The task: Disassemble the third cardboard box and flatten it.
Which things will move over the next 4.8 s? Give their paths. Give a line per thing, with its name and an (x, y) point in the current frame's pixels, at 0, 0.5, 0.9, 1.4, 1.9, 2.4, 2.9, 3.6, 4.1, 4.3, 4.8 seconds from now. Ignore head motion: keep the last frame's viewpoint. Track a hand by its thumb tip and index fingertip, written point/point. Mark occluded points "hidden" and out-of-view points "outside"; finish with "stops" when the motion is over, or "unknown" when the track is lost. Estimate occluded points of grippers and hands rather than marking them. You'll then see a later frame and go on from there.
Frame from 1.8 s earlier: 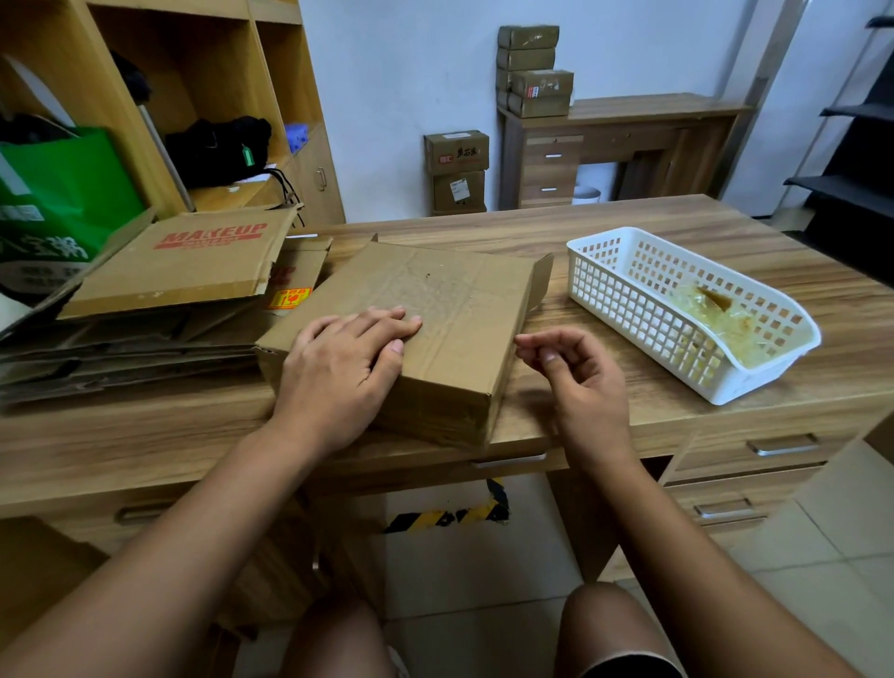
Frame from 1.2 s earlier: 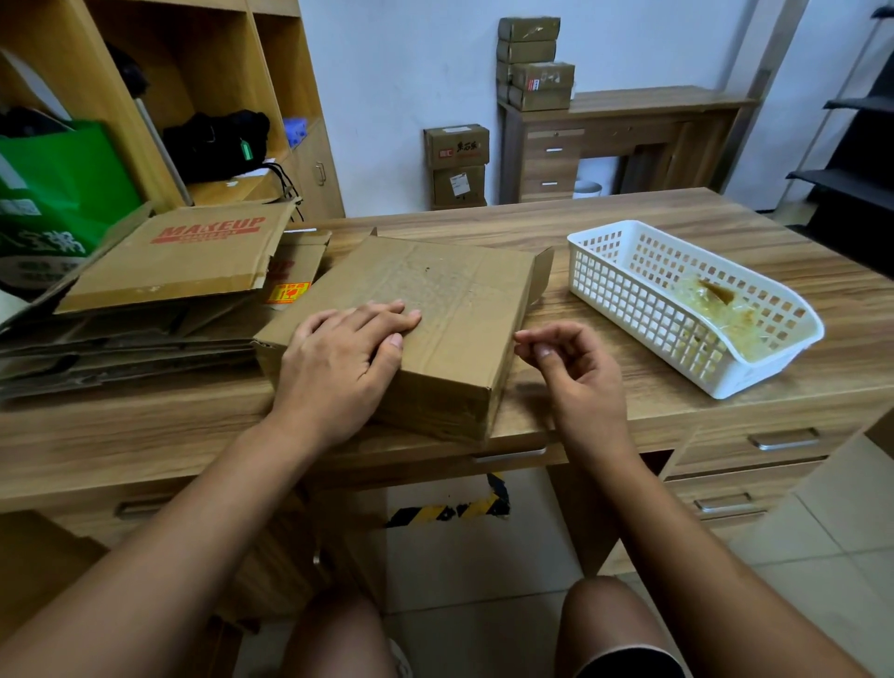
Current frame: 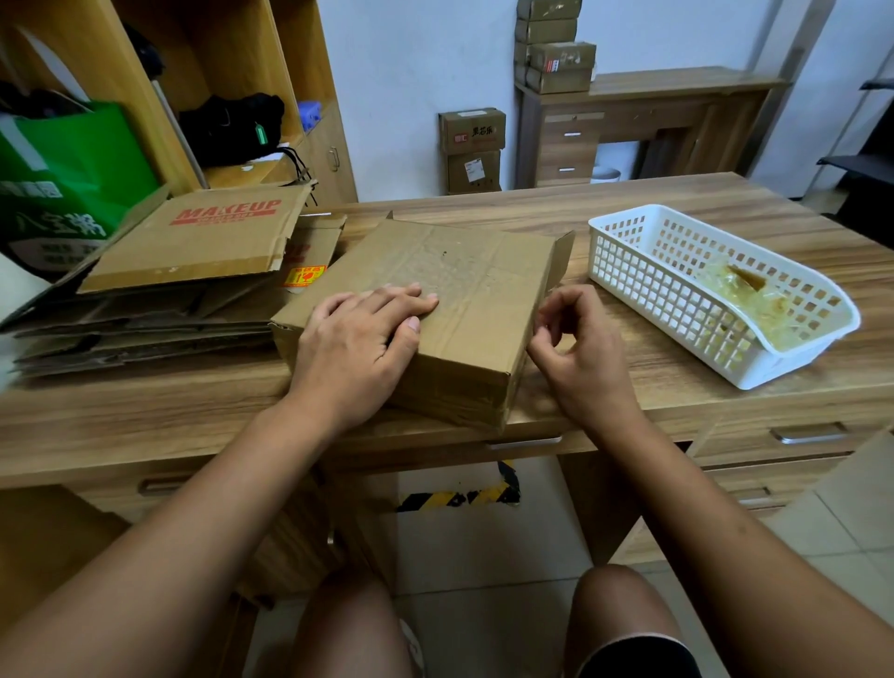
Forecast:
strip of clear yellowish packing tape: hidden hidden hidden hidden hidden hidden (536, 332) (546, 360) (528, 348) (533, 345) (530, 399)
left hand: (412, 313)/(433, 291) (413, 314)/(434, 292) (413, 315)/(434, 291) (413, 316)/(435, 292) (412, 314)/(436, 295) (414, 311)/(434, 289) (412, 312)/(433, 292) (414, 307)/(434, 292) (425, 303)/(434, 285) (477, 335)/(487, 288) (500, 335)/(490, 278)
right hand: (536, 333)/(542, 314) (538, 330)/(546, 314) (536, 337)/(542, 324) (537, 340)/(547, 314) (547, 345)/(544, 334) (551, 352)/(552, 319) (546, 343)/(537, 327) (568, 373)/(558, 364) (539, 357)/(534, 330) (545, 351)/(534, 336) (558, 441)/(550, 427)

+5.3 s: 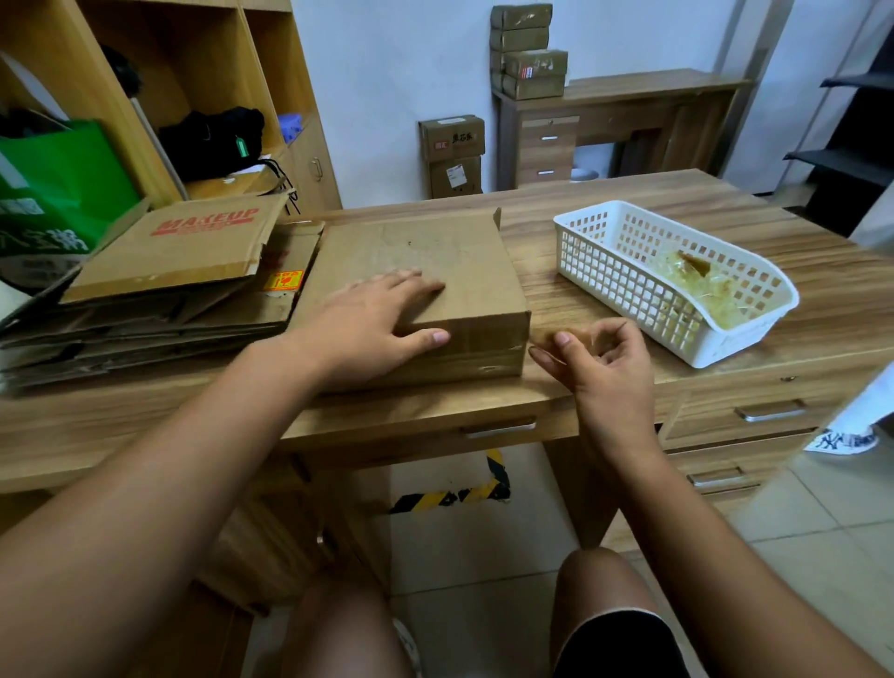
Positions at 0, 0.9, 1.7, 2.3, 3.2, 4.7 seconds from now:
brown cardboard box: (413, 294) (429, 289) (434, 286) (437, 290) (434, 283) (418, 288)
strip of clear yellowish packing tape: (545, 337) (486, 363) (415, 378) (533, 329) (527, 376) (517, 359)
left hand: (449, 331)/(444, 273) (442, 315)/(424, 280) (442, 304)/(419, 279) (417, 347)/(431, 290) (435, 312)/(446, 280) (417, 298)/(434, 276)
right hand: (562, 339)/(584, 334) (464, 381)/(489, 331) (443, 424)/(439, 415) (548, 319)/(565, 310) (499, 375)/(497, 351) (523, 360)/(530, 353)

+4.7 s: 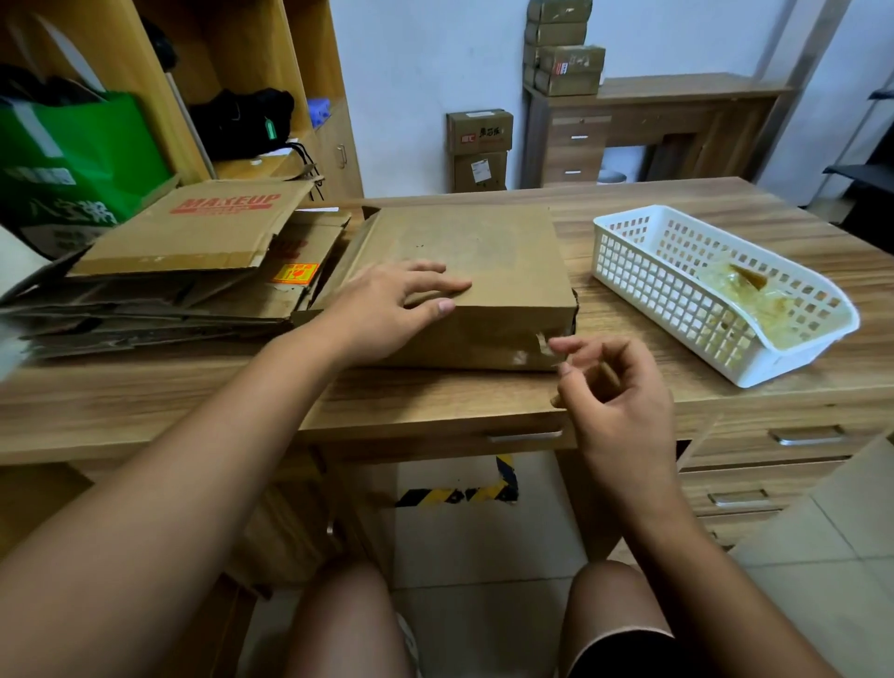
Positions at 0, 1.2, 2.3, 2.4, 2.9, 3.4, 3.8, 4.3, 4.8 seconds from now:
brown cardboard box: (454, 284) (452, 274) (463, 275) (465, 279) (460, 286) (468, 300) (475, 193) (497, 188) (445, 308)
strip of clear yellowish packing tape: (562, 366) (701, 281) (750, 297) (747, 293) (756, 294) (766, 294) stops
left hand: (453, 295)/(471, 273) (455, 296)/(472, 272) (456, 300)/(473, 278) (456, 302)/(475, 279) (453, 320)/(473, 277) (406, 320)/(418, 280) (340, 277)/(311, 201) (453, 248)/(458, 187) (469, 302)/(480, 283)
right hand: (563, 367)/(573, 361) (674, 298)/(675, 274) (745, 294)/(760, 267) (742, 290)/(761, 270) (691, 258)/(691, 225) (520, 359)/(519, 283) (589, 280)/(583, 242) (584, 302)/(518, 301) (549, 374)/(543, 386)

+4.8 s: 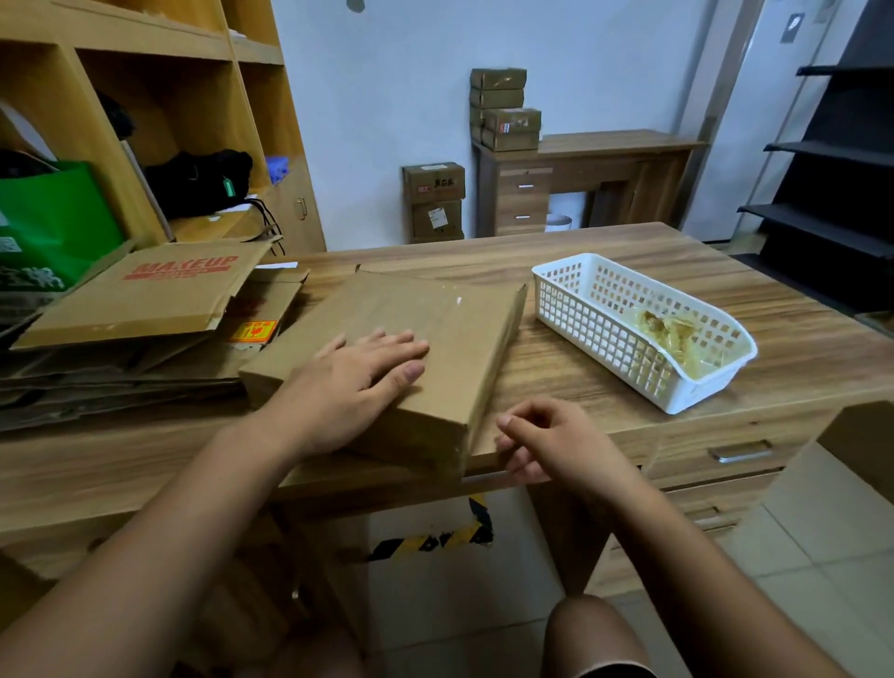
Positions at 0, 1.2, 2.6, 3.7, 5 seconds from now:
left hand: (419, 355)/(430, 335) (425, 364)/(426, 351) (425, 362)/(427, 347) (473, 342)/(437, 330) (485, 366)/(437, 319)
right hand: (499, 416)/(496, 427) (514, 382)/(514, 367) (491, 399)/(492, 387) (517, 408)/(529, 364) (512, 439)/(534, 398)

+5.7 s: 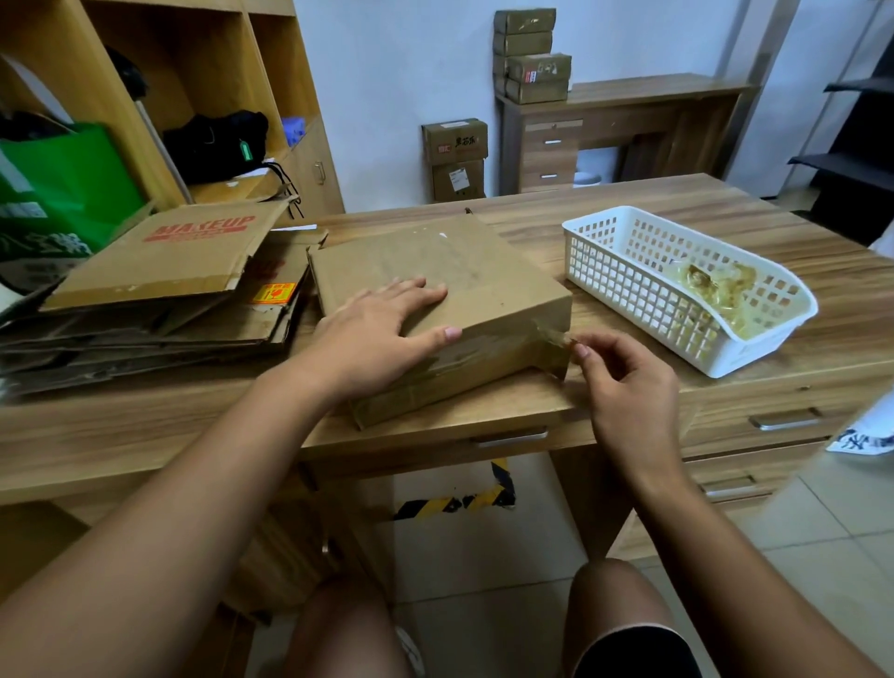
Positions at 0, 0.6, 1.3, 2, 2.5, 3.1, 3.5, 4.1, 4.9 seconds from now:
strip of clear yellowish packing tape: (555, 341) (548, 349) (528, 361) (533, 383) (532, 375) (527, 364) (518, 365) (530, 353) (545, 329)
left hand: (457, 326)/(447, 280) (460, 323)/(446, 281) (496, 363)/(540, 317) (525, 358)/(527, 349) (523, 361)/(526, 356) (514, 366)/(521, 360) (511, 356)/(517, 353) (502, 340)/(532, 332) (426, 322)/(455, 303)
right hand: (582, 348)/(574, 331) (566, 363)/(553, 340) (533, 384)/(529, 352) (544, 388)/(553, 356) (541, 364)/(539, 364) (549, 353)/(546, 359) (569, 348)/(561, 349) (502, 362)/(516, 330) (539, 330)/(528, 331)

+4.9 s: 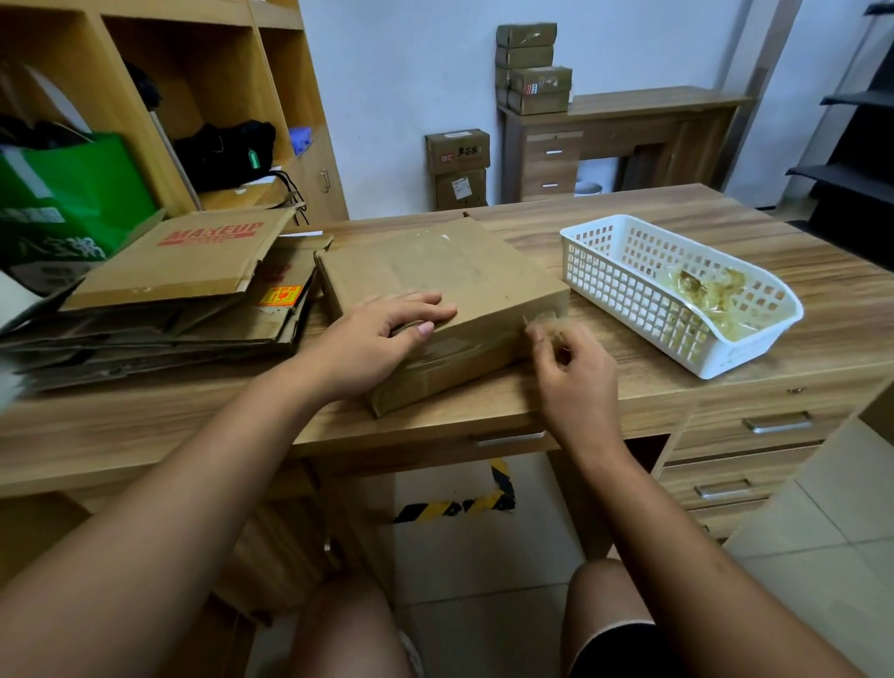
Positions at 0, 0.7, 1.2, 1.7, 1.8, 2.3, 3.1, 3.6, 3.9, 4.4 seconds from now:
strip of clear yellowish packing tape: (542, 330) (476, 358) (516, 348) (483, 365) (451, 397) (487, 344) (511, 337) (503, 338) (508, 345) (472, 400)
left hand: (428, 322)/(456, 305) (440, 322)/(459, 305) (441, 317)/(461, 300) (454, 319)/(471, 301) (456, 319)/(471, 302) (416, 326)/(450, 316) (426, 340)/(447, 304) (432, 341)/(451, 303) (437, 338)/(455, 304) (443, 336)/(459, 301)
right hand: (536, 331)/(526, 332) (450, 375)/(465, 361) (496, 350)/(509, 332) (488, 374)/(481, 349) (461, 411)/(445, 392) (501, 343)/(491, 341) (510, 341)/(528, 321) (489, 341)/(501, 315) (495, 344)/(501, 331) (458, 408)/(466, 378)

